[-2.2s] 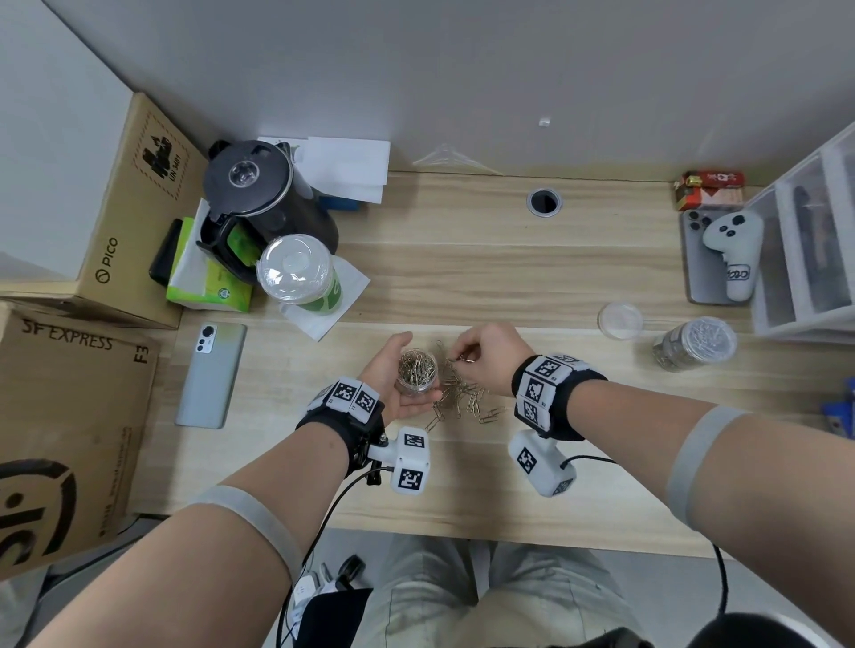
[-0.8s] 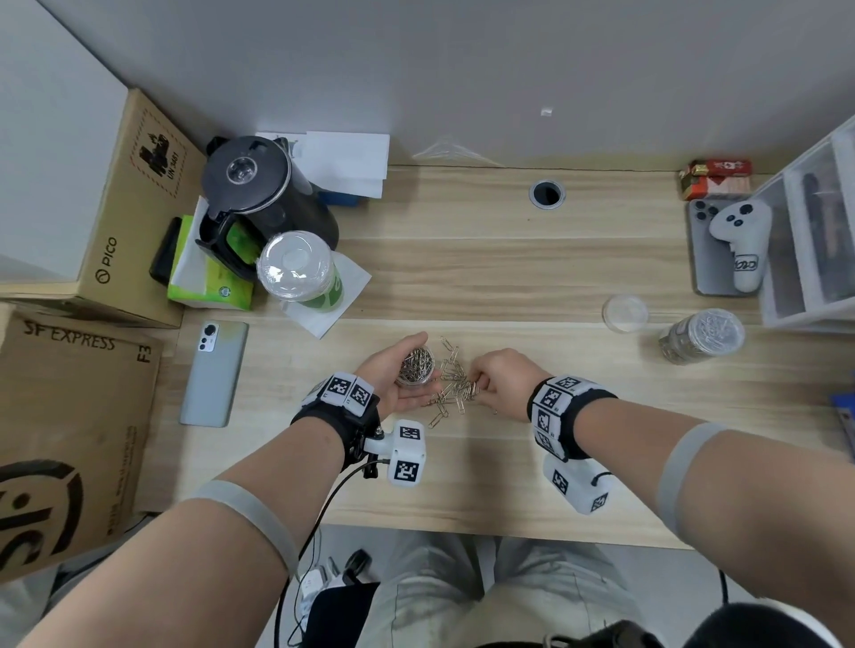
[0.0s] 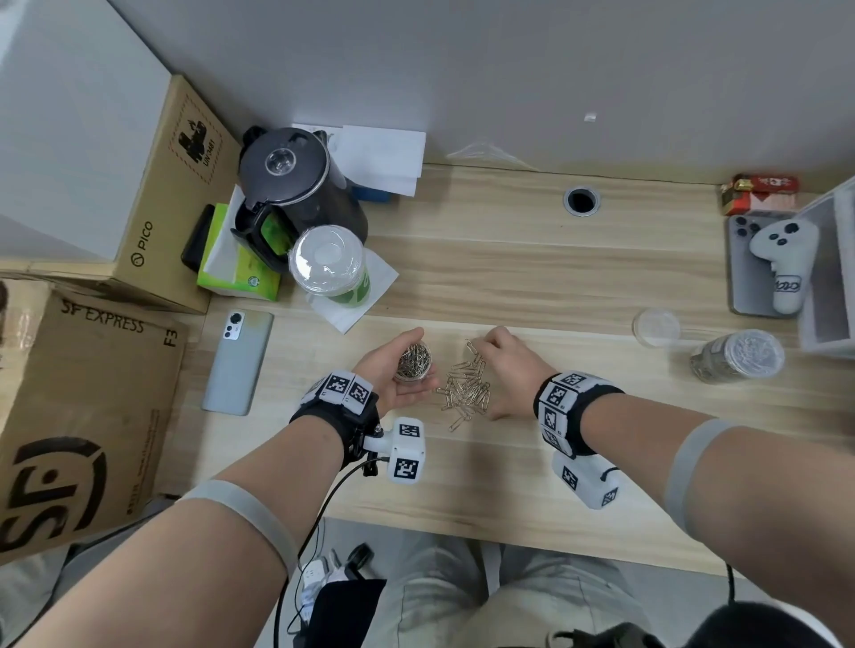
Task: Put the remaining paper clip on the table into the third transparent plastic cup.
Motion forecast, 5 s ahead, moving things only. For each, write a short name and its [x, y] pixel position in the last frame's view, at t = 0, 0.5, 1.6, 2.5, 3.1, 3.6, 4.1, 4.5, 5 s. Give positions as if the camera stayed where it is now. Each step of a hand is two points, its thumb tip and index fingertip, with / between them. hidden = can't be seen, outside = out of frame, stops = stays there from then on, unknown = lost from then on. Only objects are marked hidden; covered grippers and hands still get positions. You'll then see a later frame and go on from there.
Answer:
small clear plastic cup of paper clips: [413, 362] [410, 365] [416, 368] [426, 365] [436, 368] [436, 357] [418, 368] stops
bunch of metal paper clips: [465, 386] [460, 389] [459, 393] [485, 395] stops
left hand: [427, 333]/[429, 358] [424, 335]/[427, 360] [432, 338]/[434, 362] [419, 320]/[439, 354] [446, 332]/[460, 358] [452, 323]/[451, 347] [435, 342]/[432, 361] stops
right hand: [486, 420]/[473, 349] [449, 434]/[450, 358] [447, 415]/[448, 391] [480, 377]/[467, 377] [441, 367]/[429, 358] [480, 332]/[459, 312] [510, 388]/[483, 377] [514, 391]/[496, 368] [482, 404]/[486, 387]

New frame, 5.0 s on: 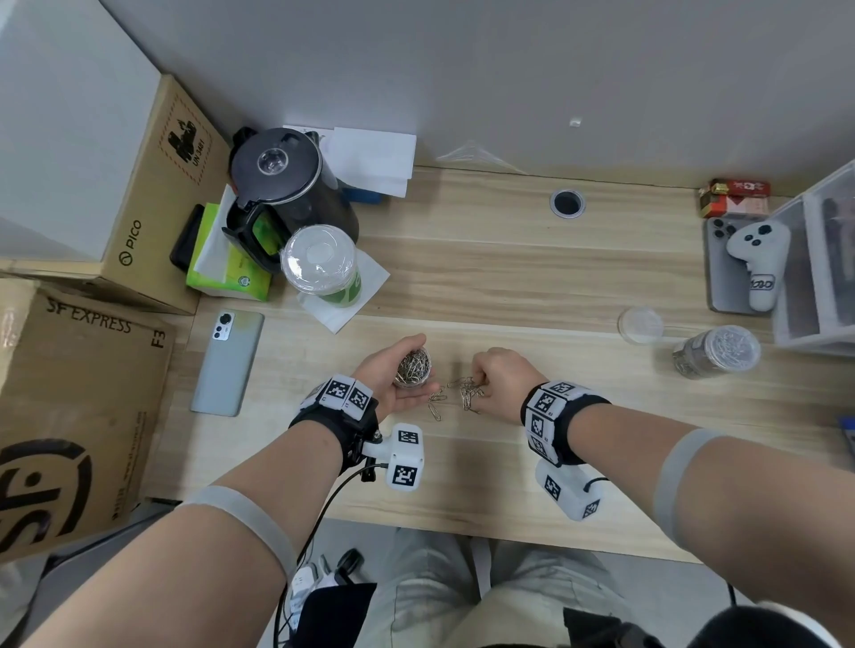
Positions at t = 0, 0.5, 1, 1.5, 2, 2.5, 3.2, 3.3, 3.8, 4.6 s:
bunch of metal paper clips: [470, 394] [464, 395] [466, 401] [464, 399] [463, 397] [422, 368] [474, 406] [474, 406] [473, 405] [459, 401]
left hand: [431, 339]/[428, 360] [430, 339]/[428, 361] [423, 342]/[420, 362] [426, 347]/[424, 366] [431, 347]/[429, 368] [426, 327]/[444, 358] [445, 339]/[442, 354] [444, 346]/[438, 360] [423, 356]/[419, 368] [419, 349]/[417, 366]
right hand: [474, 401]/[477, 384] [478, 402]/[467, 390] [469, 413]/[442, 390] [470, 404]/[468, 403] [474, 397]/[461, 400] [428, 364]/[418, 364] [465, 343]/[453, 334] [489, 357]/[477, 353] [475, 420]/[465, 404] [476, 412]/[461, 393]

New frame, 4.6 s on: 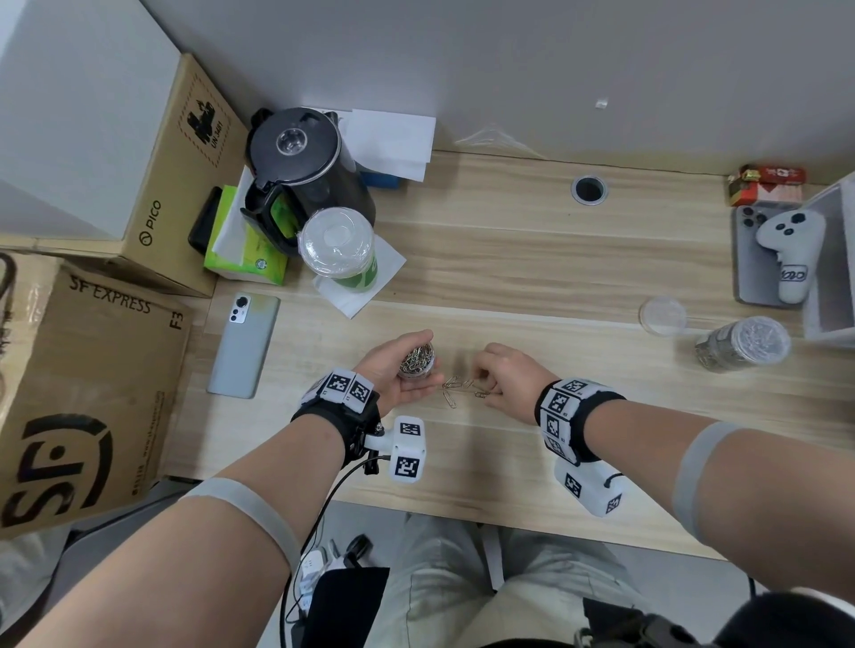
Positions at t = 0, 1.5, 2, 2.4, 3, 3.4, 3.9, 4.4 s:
small clear plastic cup of paper clips: [417, 362] [417, 350] [420, 352] [422, 351] [425, 360] [410, 353] [391, 354] [387, 356]
bunch of metal paper clips: [474, 389] [468, 385] [468, 384] [471, 343] [458, 370] [450, 388] stops
left hand: [435, 335]/[433, 353] [433, 323]/[433, 342] [437, 325]/[436, 344] [435, 320]/[440, 345] [434, 310]/[451, 333] [428, 325]/[426, 345] [406, 327]/[406, 349] [402, 328]/[402, 350]
right hand: [491, 400]/[477, 380] [481, 388]/[485, 383] [487, 392]/[483, 396] [475, 346]/[475, 344] [418, 339]/[422, 335] [504, 384]/[496, 383] [458, 386]/[448, 389] [459, 378]/[451, 383]

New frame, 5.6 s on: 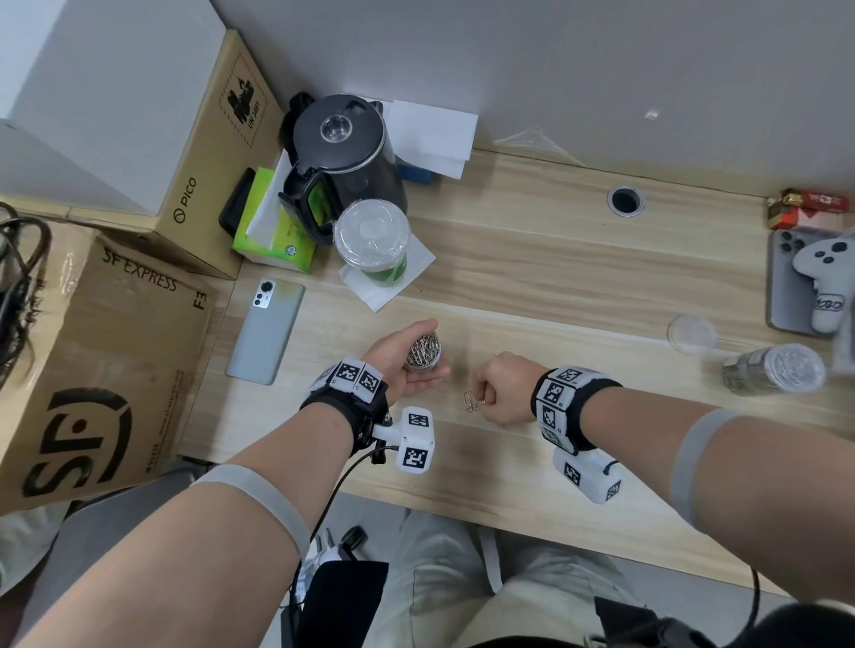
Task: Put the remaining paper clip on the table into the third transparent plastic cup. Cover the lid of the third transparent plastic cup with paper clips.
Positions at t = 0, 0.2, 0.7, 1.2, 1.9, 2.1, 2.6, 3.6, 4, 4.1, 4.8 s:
small clear plastic cup of paper clips: [423, 351] [422, 352] [417, 353] [418, 353] [424, 355] [424, 354] [444, 351] [595, 333] [568, 324] [568, 324] [586, 325]
round clear plastic lid: [691, 334] [691, 334] [691, 334] [691, 334] [691, 334] [691, 334] [691, 334] [652, 310] [634, 298] [618, 299] [602, 318]
left hand: [440, 324]/[439, 346] [439, 325]/[438, 349] [436, 325]/[434, 347] [435, 324]/[433, 345] [442, 327]/[439, 348] [443, 327]/[440, 348] [462, 315]/[458, 341] [633, 309]/[613, 330] [569, 294]/[585, 320] [576, 296]/[591, 316] [602, 314]/[611, 317]
right hand: [489, 406]/[480, 403] [484, 404]/[477, 393] [459, 408]/[460, 373] [473, 392]/[458, 375] [481, 386]/[460, 367] [480, 380]/[461, 370] [479, 338]/[482, 311] [696, 362]/[697, 321] [622, 317]/[625, 275] [612, 324]/[603, 274] [586, 322]/[608, 306]

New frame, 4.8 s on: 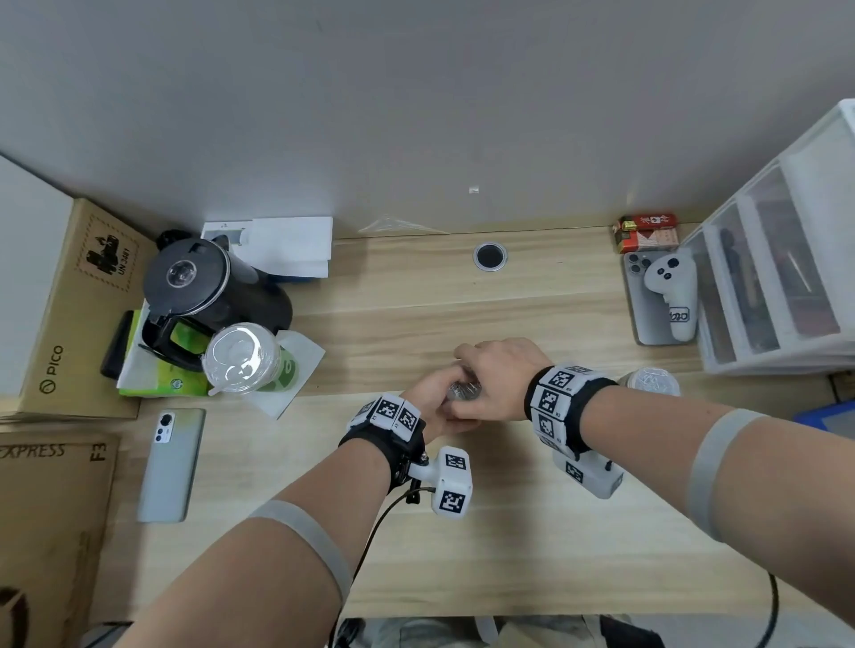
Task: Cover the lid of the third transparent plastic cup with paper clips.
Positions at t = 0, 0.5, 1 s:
small clear plastic cup of paper clips: [462, 393] [464, 396] [475, 409]
round clear plastic lid: [465, 389] [466, 393] [479, 407]
left hand: [472, 380]/[484, 379] [477, 381]/[487, 382] [491, 390]/[499, 397]
right hand: [451, 397]/[473, 372] [450, 406]/[481, 384] [465, 421]/[484, 390]

